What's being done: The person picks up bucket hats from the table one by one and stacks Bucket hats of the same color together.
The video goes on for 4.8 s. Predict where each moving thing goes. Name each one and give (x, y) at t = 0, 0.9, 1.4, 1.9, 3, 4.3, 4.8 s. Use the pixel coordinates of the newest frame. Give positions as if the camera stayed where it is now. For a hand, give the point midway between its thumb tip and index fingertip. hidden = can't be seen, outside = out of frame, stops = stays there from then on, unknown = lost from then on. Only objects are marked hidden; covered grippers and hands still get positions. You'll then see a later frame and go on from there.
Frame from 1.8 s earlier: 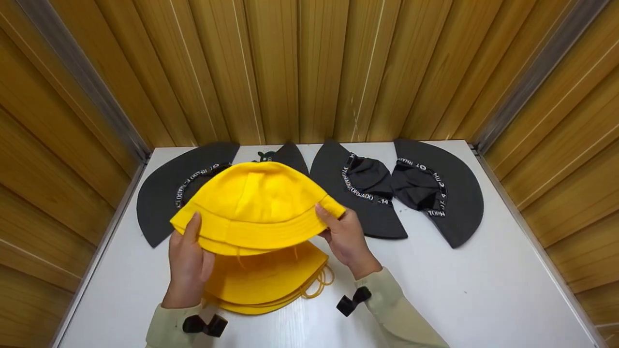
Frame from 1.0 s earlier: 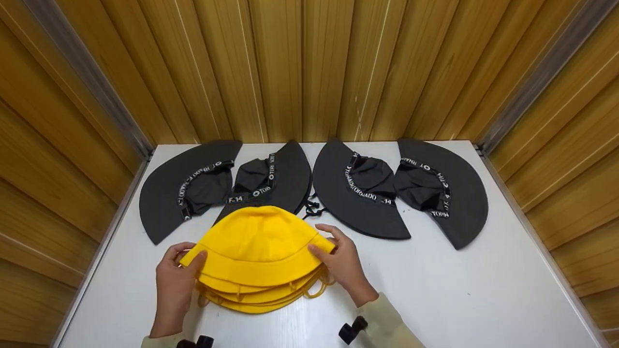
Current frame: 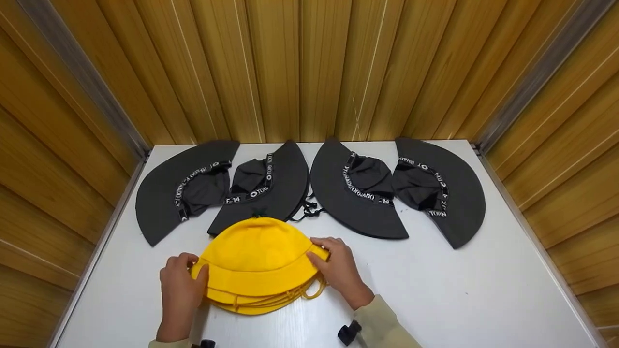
dark gray bucket hat with lettered band: (442, 189) (442, 189) (442, 189) (442, 189) (442, 189) (446, 179) (449, 175)
left hand: (207, 266) (277, 256) (281, 262) unknown
right hand: (314, 248) (318, 243) (353, 220) (409, 194) (473, 208) (474, 194) (475, 189)

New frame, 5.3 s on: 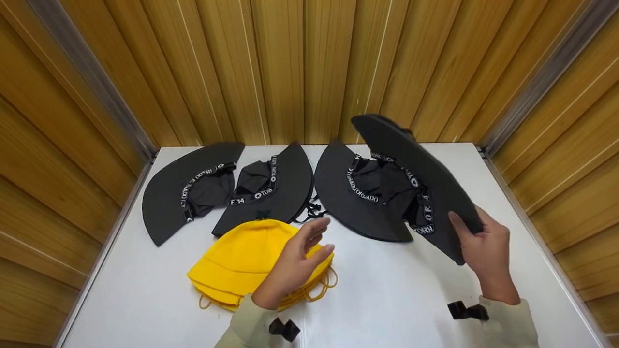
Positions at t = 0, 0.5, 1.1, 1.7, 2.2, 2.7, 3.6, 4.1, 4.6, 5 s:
dark gray bucket hat with lettered band: (421, 186) (370, 217) (346, 205) (355, 215) (369, 218) (392, 236) (414, 259) stops
left hand: (335, 235) (333, 204) (319, 217) (327, 232) (317, 226) (332, 229) (368, 268) (365, 278) (365, 294) (373, 276)
right hand: (457, 213) (423, 234) (431, 217) (425, 214) (438, 217) (458, 236) (477, 254) (474, 259) (485, 260) (479, 255)

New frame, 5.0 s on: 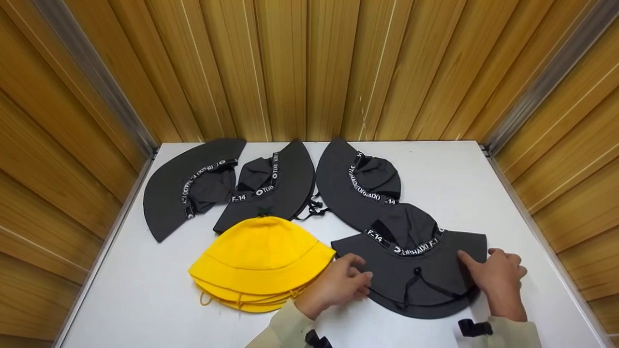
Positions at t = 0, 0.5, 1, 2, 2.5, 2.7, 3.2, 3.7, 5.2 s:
dark gray bucket hat with lettered band: (359, 187) (359, 187) (359, 187) (359, 187) (358, 185) (358, 184) (359, 181) (362, 177) (377, 158)
left hand: (375, 275) (405, 279) (408, 285) unknown
right hand: (482, 254) (439, 216) (399, 193) (392, 207) (392, 203) (393, 200) (390, 193) (384, 185) (414, 182)

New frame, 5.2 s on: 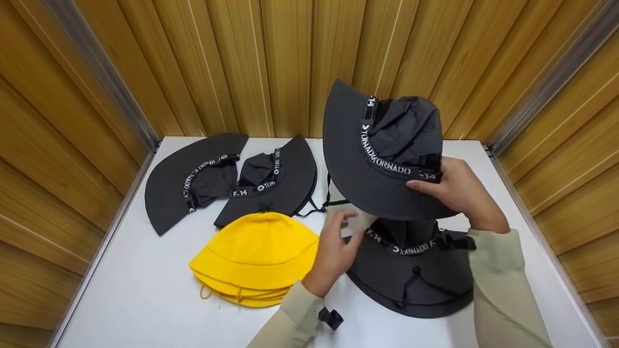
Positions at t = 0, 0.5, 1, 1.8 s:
dark gray bucket hat with lettered band: (384, 158) (385, 171) (380, 187) (350, 173)
left hand: (365, 223) (333, 189) (347, 205) (335, 202)
right hand: (417, 181) (422, 192) (418, 204) (454, 167)

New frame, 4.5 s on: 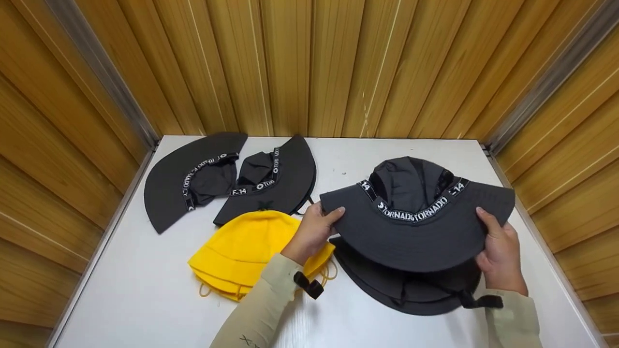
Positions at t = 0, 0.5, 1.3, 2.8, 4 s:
dark gray bucket hat with lettered band: (412, 217) (416, 241) (415, 256) stops
left hand: (350, 207) (355, 225) (361, 240) (366, 241) unknown

